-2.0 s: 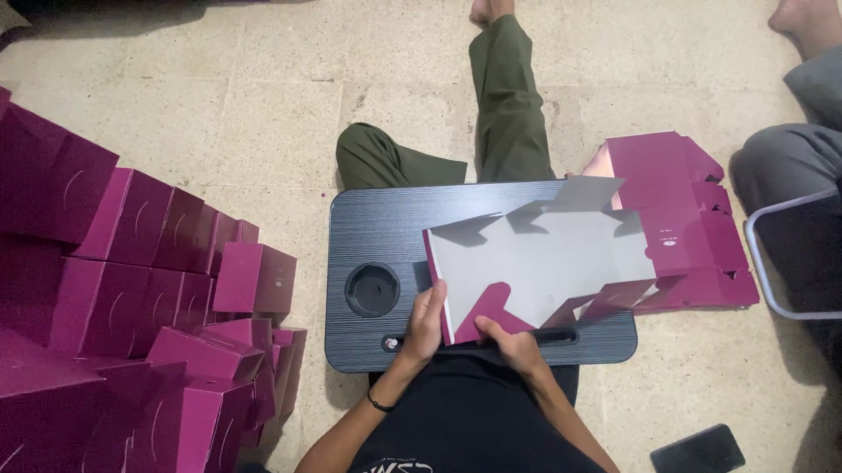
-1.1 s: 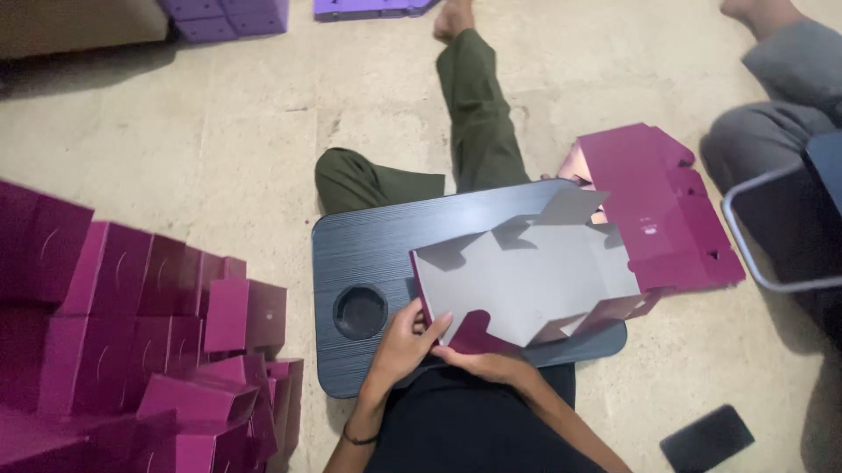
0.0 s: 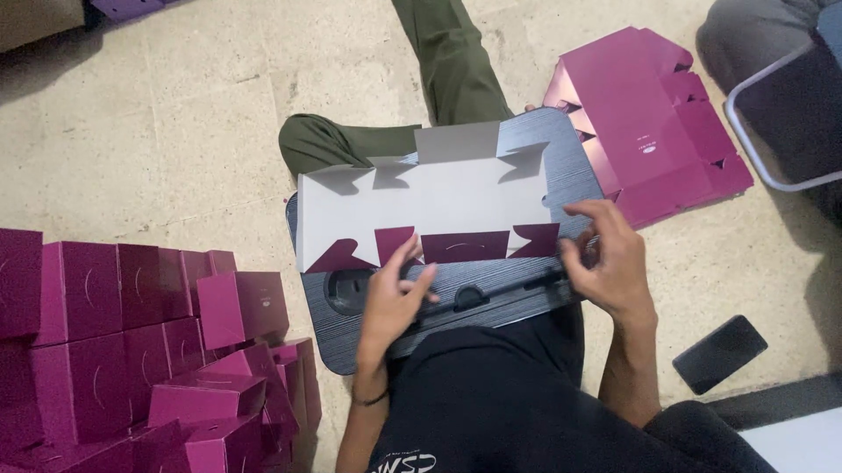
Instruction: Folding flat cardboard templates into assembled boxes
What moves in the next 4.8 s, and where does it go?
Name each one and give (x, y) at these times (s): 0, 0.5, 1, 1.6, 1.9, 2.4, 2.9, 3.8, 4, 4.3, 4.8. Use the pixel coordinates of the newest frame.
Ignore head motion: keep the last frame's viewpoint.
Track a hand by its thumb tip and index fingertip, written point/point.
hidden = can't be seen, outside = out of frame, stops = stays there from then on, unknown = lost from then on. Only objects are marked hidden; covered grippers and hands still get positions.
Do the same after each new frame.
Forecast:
magenta cardboard box with white inside: (424, 204) (418, 220) (412, 216) (400, 223) (406, 222) (414, 224) (426, 218) (442, 211) (458, 210) (428, 202) (403, 207)
left hand: (429, 269)/(414, 236) (430, 254)/(432, 256) (437, 259)/(441, 267) (422, 268)/(418, 258) (374, 273)/(371, 266) (375, 272)/(346, 253) (415, 266)/(405, 250) (453, 285)/(444, 255) (470, 302)/(449, 263) (384, 257)/(372, 237) (465, 264)/(426, 224)
right hand: (567, 243)/(560, 215) (544, 255)/(526, 265) (508, 242)/(508, 242) (477, 260)/(468, 255) (490, 250)/(484, 243) (487, 239)/(482, 239) (475, 254)/(470, 257) (469, 269)/(463, 269) (462, 277)/(459, 273) (517, 236)/(514, 234) (495, 234)/(474, 237)

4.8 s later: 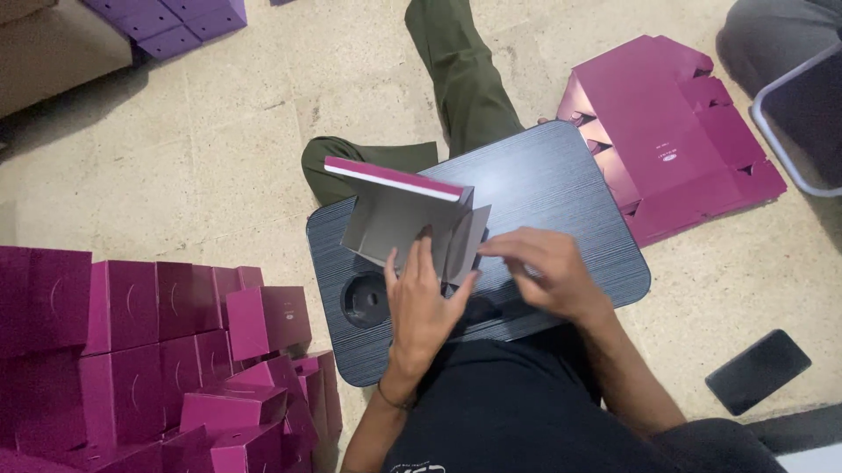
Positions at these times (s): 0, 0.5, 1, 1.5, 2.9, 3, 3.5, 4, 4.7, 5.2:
magenta cardboard box with white inside: (413, 223) (427, 201) (443, 206) (437, 218) (455, 227) (456, 225) (461, 234) (464, 238) (465, 244) (467, 245)
left hand: (476, 278)/(437, 240) (430, 271)/(438, 262) (427, 266)/(429, 262) (458, 279)/(452, 277) (398, 269)/(384, 260) (400, 247)/(367, 212) (398, 197)/(400, 172) (392, 207)/(391, 191) (397, 223)/(392, 205) (401, 231)/(396, 216)
right hand: (502, 249)/(481, 252) (497, 231)/(481, 224) (513, 240)/(509, 235) (490, 262)/(484, 271) (513, 252)/(518, 248) (512, 259)/(529, 238) (516, 232)/(529, 199) (530, 210)/(530, 188) stops

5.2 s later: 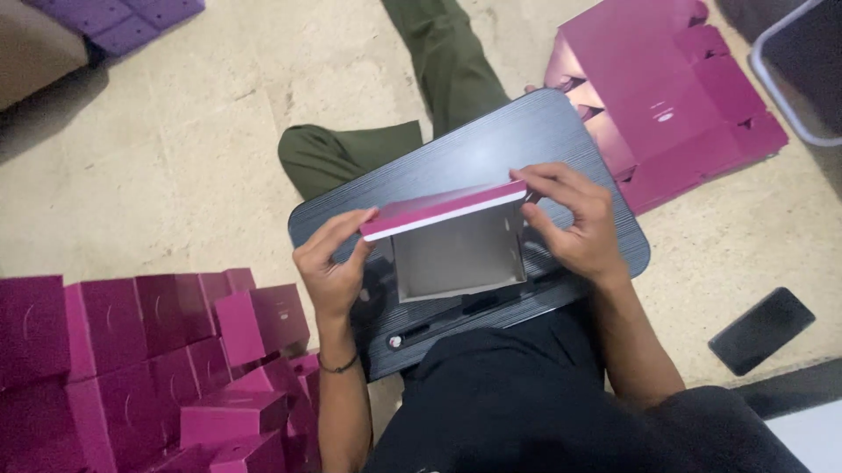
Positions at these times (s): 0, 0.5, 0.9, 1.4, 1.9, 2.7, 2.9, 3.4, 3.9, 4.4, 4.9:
magenta cardboard box with white inside: (453, 236) (448, 230) (449, 224) (451, 223) (452, 225) (483, 213) (474, 213) (444, 190) outside outside hidden
left hand: (380, 227)/(373, 211) (385, 236)/(378, 221) (386, 282)/(380, 259) (404, 288)/(403, 280) (406, 290)/(407, 288) (394, 286)/(381, 251) (381, 294)/(359, 253) (290, 347)/(304, 264) (380, 296)/(349, 268) (387, 284)/(374, 267) (410, 261)/(388, 231)
right hand: (518, 200)/(514, 173) (515, 215)/(514, 182) (534, 257)/(529, 232) (521, 245)/(519, 242) (526, 262)/(530, 266) (512, 243)/(515, 225) (505, 270)/(500, 230) (463, 292)/(462, 225) outside unknown

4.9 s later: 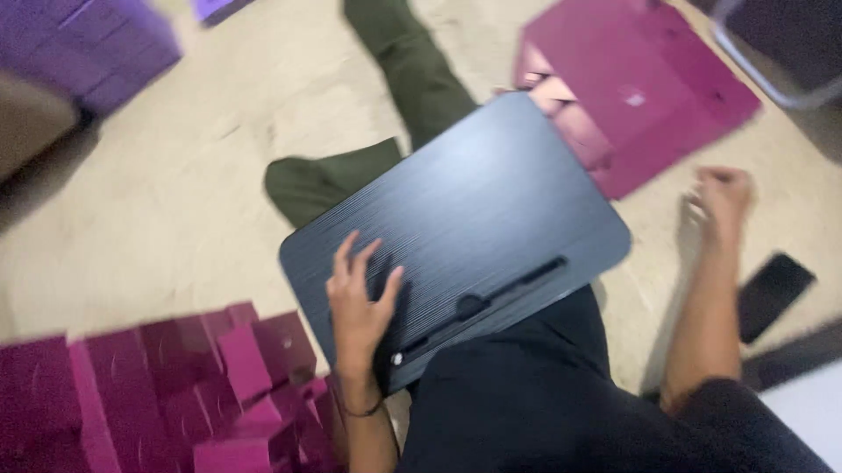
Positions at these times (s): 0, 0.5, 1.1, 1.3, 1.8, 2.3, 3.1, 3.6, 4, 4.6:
flat magenta cardboard box template: (631, 87) (668, 109) (659, 123) (682, 108) (610, 59) (698, 43) (482, 241) (466, 240) (463, 236) (384, 260)
left hand: (397, 269)/(378, 239) (425, 215)/(404, 182) (411, 217)/(393, 182) (411, 219)/(393, 183) (407, 221)/(392, 185) (405, 220)/(388, 184) (346, 209)/(359, 183) (367, 211)/(333, 178) (376, 199)/(357, 163) (477, 207)/(493, 179)
right hand: (692, 168)/(701, 168) (656, 185)/(674, 201) (686, 188)/(682, 189) (700, 135)/(699, 133) (614, 101)/(619, 98) (798, 47)/outside (439, 318)/(436, 271) (550, 223)/(578, 175) (548, 228)/(585, 192) (471, 269)/(497, 211)

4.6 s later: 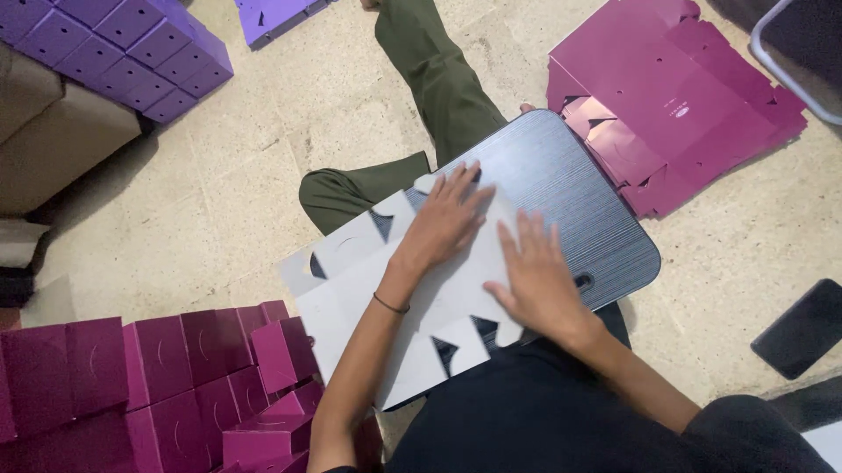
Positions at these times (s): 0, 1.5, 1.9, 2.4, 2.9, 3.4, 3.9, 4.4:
flat magenta cardboard box template: (401, 286) (380, 299) (380, 301) (381, 299) (382, 299) (380, 297) stops
left hand: (482, 222)/(493, 191) (459, 192)/(436, 163) stops
right hand: (484, 286)/(501, 224) (470, 200)/(477, 198) (464, 197)/(473, 197) (464, 204)/(475, 210) (478, 226)/(492, 232) (504, 267)/(516, 271) (516, 298)/(524, 282) (500, 287)/(516, 280)

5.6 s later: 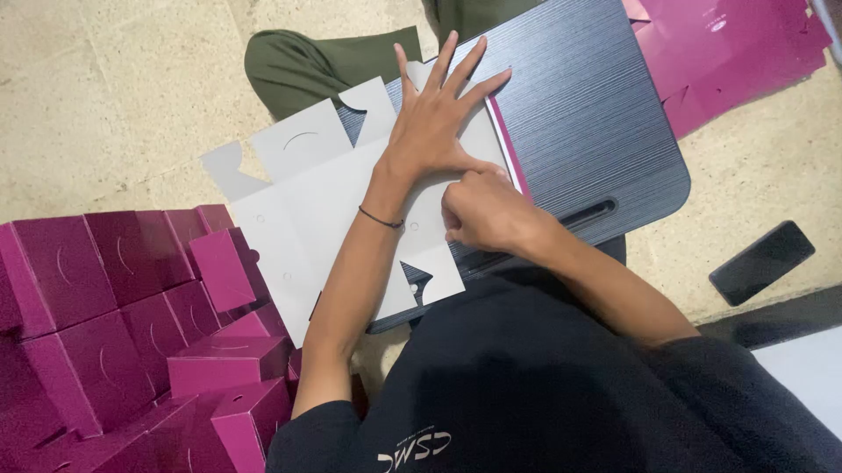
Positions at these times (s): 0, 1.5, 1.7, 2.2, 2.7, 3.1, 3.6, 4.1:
flat magenta cardboard box template: (362, 204) (367, 213) (367, 212) (368, 214) (371, 216) (375, 214) stops
left hand: (512, 179)/(512, 70) (469, 102)/(471, 95) (473, 112)/(476, 101) (477, 116)/(469, 97) (479, 117)/(448, 109) (471, 97)/(446, 111) (460, 71)/(431, 109) (461, 75)/(436, 112)
right hand: (452, 236)/(459, 232) (491, 171)/(493, 136) (488, 154)/(496, 126) (489, 84)/(492, 72) (480, 97)/(497, 94) (476, 90)/(492, 103) (471, 93)/(486, 102) (476, 89)/(482, 106)

